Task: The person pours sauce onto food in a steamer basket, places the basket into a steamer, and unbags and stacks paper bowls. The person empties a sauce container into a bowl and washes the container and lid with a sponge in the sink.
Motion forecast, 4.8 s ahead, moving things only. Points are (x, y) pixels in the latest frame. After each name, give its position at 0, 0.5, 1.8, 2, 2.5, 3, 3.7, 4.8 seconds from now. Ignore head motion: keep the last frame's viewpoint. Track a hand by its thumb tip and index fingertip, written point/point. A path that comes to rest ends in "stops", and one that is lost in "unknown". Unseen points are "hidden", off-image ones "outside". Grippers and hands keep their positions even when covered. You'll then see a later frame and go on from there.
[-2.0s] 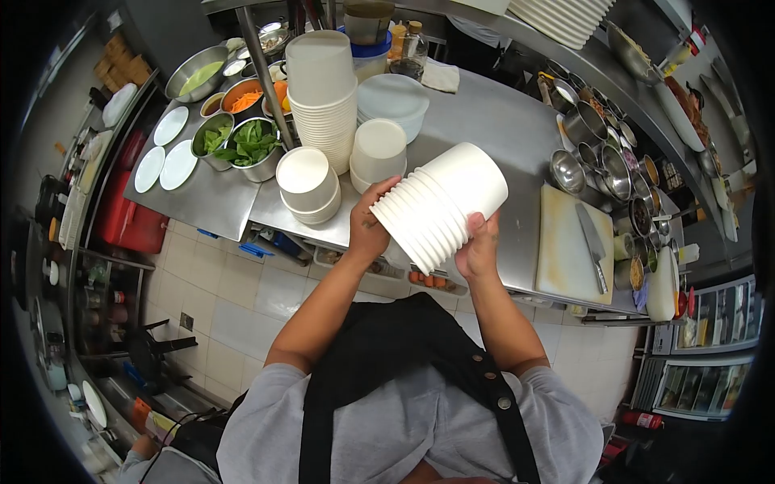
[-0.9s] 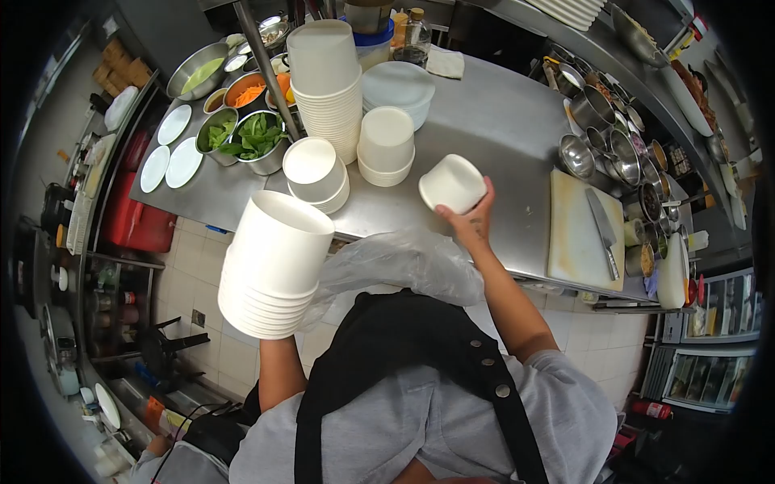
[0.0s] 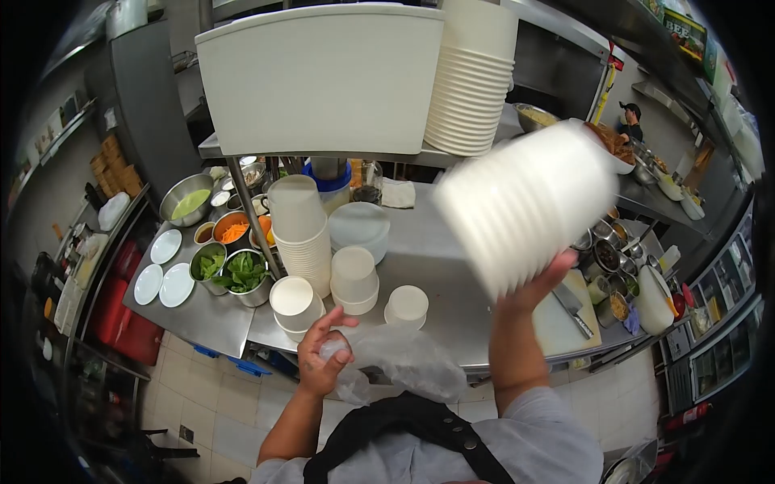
stack of white paper bowls: (527, 206) outside outside outside (497, 3) (480, 80) hidden hidden
single white paper bowl: (406, 309) (406, 309) (406, 309) (406, 309) (406, 309) (406, 309) (404, 308) (178, 418)
clear plastic bag: (397, 357) (380, 382) (445, 296) (455, 293) (453, 266) (425, 305) (362, 404) (193, 457)
left hand: (350, 355)/(337, 307) (304, 366)/(303, 352) (449, 154)/(457, 172) (448, 152)/(452, 162) (448, 150)/(448, 159) (407, 241)/(407, 244) (351, 459)/(335, 458) (164, 448)/(184, 449)
right hand: (570, 261)/(537, 208) outside outside outside (480, 1)/outside (504, 63)/(561, 42) (412, 323)/(412, 316) (164, 405)/(164, 410)

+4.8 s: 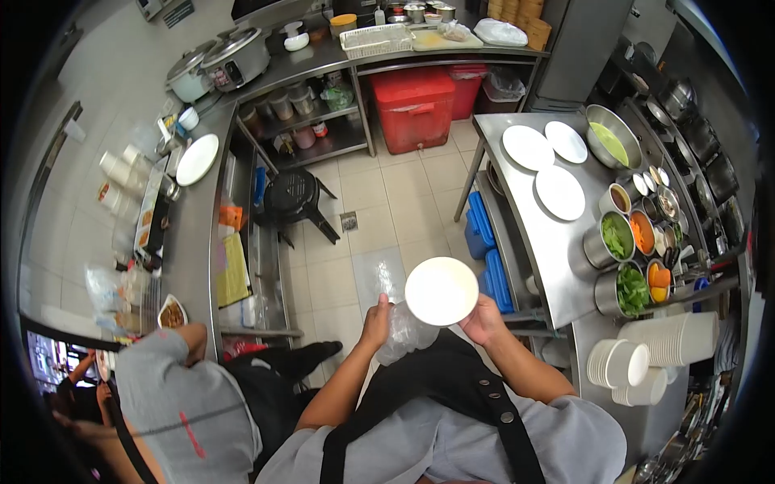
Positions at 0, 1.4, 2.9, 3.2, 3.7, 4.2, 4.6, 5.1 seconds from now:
single white paper bowl: (441, 292) (370, 45) (429, 11) (432, 13) (437, 23) (447, 39) (463, 51) (395, 52)
clear plastic bag: (403, 333) (418, 118) hidden hidden hidden hidden hidden hidden
left hand: (386, 296)/(396, 307) (360, 45)/(367, 48) (422, 4)/(421, 10) (425, 1)/(426, 8) (429, 7)/(439, 16) (438, 23)/(449, 32) (452, 42)/(453, 47) (380, 45)/(384, 53)
right hand: (468, 289)/(452, 284) (418, 122)/(426, 125) (480, 129)/(476, 131) (490, 120)/(492, 128) (466, 79)/(469, 86) (482, 76)/(480, 81) (476, 84)/(476, 89) (452, 62)/(452, 67)

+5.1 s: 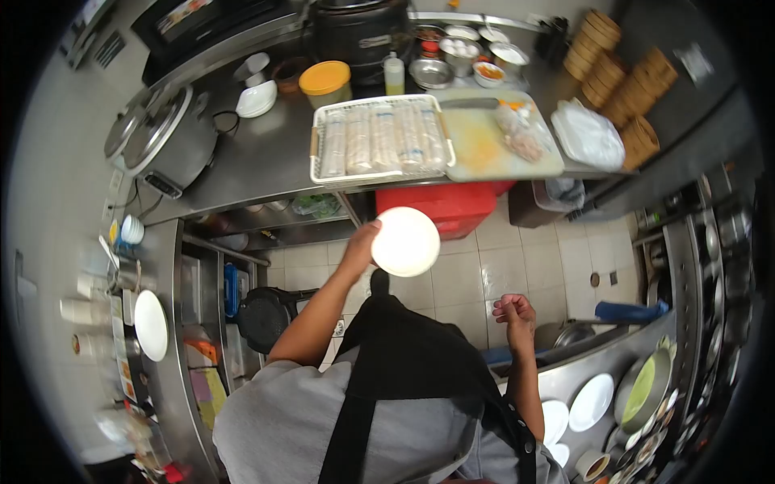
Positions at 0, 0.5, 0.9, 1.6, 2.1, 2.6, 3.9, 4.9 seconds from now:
single white paper bowl: (404, 241) (254, 157) (247, 146) stops
translucent green sauce container: (329, 94) (329, 94) (316, 98) (229, 136) (217, 182) (227, 198) (221, 176) (216, 176)
round orange lid: (325, 77) (325, 77) (313, 80) (227, 104) (207, 148) (203, 168) (255, 94) (262, 97)
left hand: (376, 221)/(385, 227) (235, 158)/(243, 165) (228, 159)/(231, 157) (193, 149)/(223, 120) (191, 194)/(204, 174) (196, 199)/(212, 173) (187, 187)/(209, 178) (182, 181)/(203, 179)
right hand: (505, 298)/(503, 300) (343, 106)/(359, 109) (324, 82)/(329, 85) (237, 83)/(243, 88) (191, 162)/(201, 132) (209, 169)/(174, 152) (270, 65)/(247, 81) (277, 70)/(255, 83)

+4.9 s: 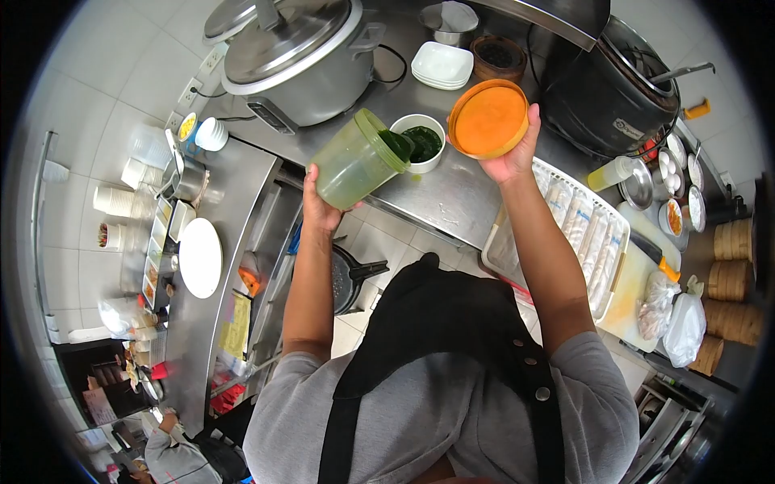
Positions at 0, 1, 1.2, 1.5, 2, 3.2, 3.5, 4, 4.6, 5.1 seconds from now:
single white paper bowl: (418, 143) (418, 143) (418, 143) (418, 143) (418, 143) (418, 143) (418, 143) (408, 139) (448, 122) (505, 119)
translucent green sauce container: (358, 160) (355, 150) (354, 148) (356, 144) (367, 131) (342, 132) (318, 150) (297, 173) stops
round orange lid: (488, 119) (503, 134) (507, 137) (513, 143) (525, 153) (371, 110) (332, 122) (317, 146) (315, 153) (318, 154)
left hand: (310, 165)/(339, 159) (309, 149)/(334, 145) (310, 146)/(333, 143) (313, 139)/(336, 139) (335, 120)/(334, 118) (295, 136)/(335, 121) (279, 147)/(318, 127) (264, 163)/(293, 144) (261, 163)/(289, 145) (264, 159)/(296, 142)
right hand: (536, 107)/(490, 91) (549, 124)/(506, 108) (552, 128)/(511, 111) (560, 134)/(514, 115) (569, 146)/(530, 127) (354, 127)/(374, 76) (331, 120)/(361, 78) (433, 153)/(432, 160) (465, 143)/(464, 146) (510, 137)/(506, 139)

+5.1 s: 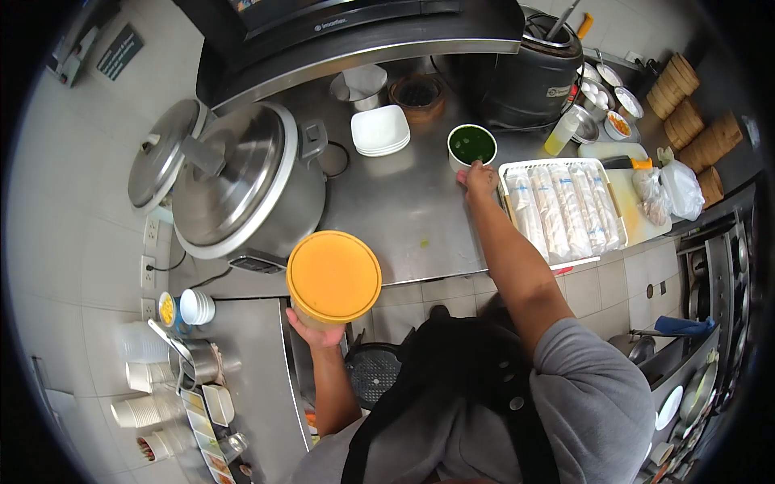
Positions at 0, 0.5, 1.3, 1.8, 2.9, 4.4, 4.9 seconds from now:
single white paper bowl: (471, 149) (483, 141) (636, 189) (721, 239) hidden hidden hidden
translucent green sauce container: (325, 309) (335, 307) (565, 228) (676, 255) (737, 224) hidden (733, 158)
round orange lid: (334, 276) (344, 276) (544, 202) (686, 246) (747, 223) hidden (735, 154)
left hand: (286, 309)/(304, 276) (300, 298)/(325, 264) (614, 225)/(622, 215) (714, 248)/(712, 263) (754, 220)/(753, 233) unknown
right hand: (476, 161)/(473, 164) (476, 158)/(472, 159) (675, 241)/(661, 241) (707, 308)/(703, 304) (743, 298)/(741, 295) (718, 304)/(715, 304) (748, 295)/(745, 297)

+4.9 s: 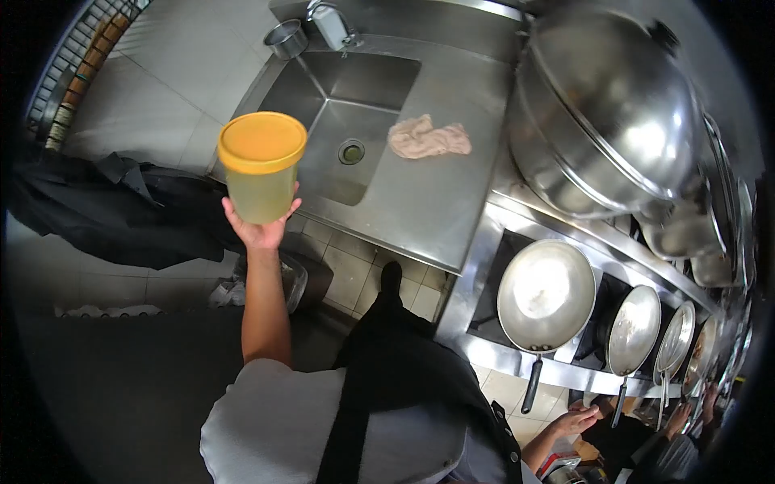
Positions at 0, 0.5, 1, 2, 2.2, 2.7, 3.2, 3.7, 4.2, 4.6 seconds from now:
translucent green sauce container: (262, 184) (304, 169) (297, 145) (356, 153) stops
round orange lid: (262, 140) (343, 153) (329, 136) (364, 189) stops
blue sponge: hidden (286, 39) (286, 39) (286, 39) (286, 39) (277, 37) (270, 34) (351, 136) (356, 109) (349, 96)
left hand: (223, 198)/(259, 167) (254, 165)/(277, 152) (259, 126)/(277, 127) (307, 135)/(301, 138) (304, 78)/(305, 77) (296, 36)/(299, 30) (262, 33)/(261, 30) (346, 110)/(353, 111) (348, 107)/(349, 112) (338, 101)/(344, 109)
right hand: (596, 408)/(592, 404) (334, 170)/(360, 141) (289, 126)/(316, 97) (355, 43)/(356, 40) (339, 80)/(338, 78) (343, 110)/(344, 111) (332, 105)/(333, 111) (345, 116)/(357, 130) (348, 102)/(362, 108) (339, 94)/(346, 97)

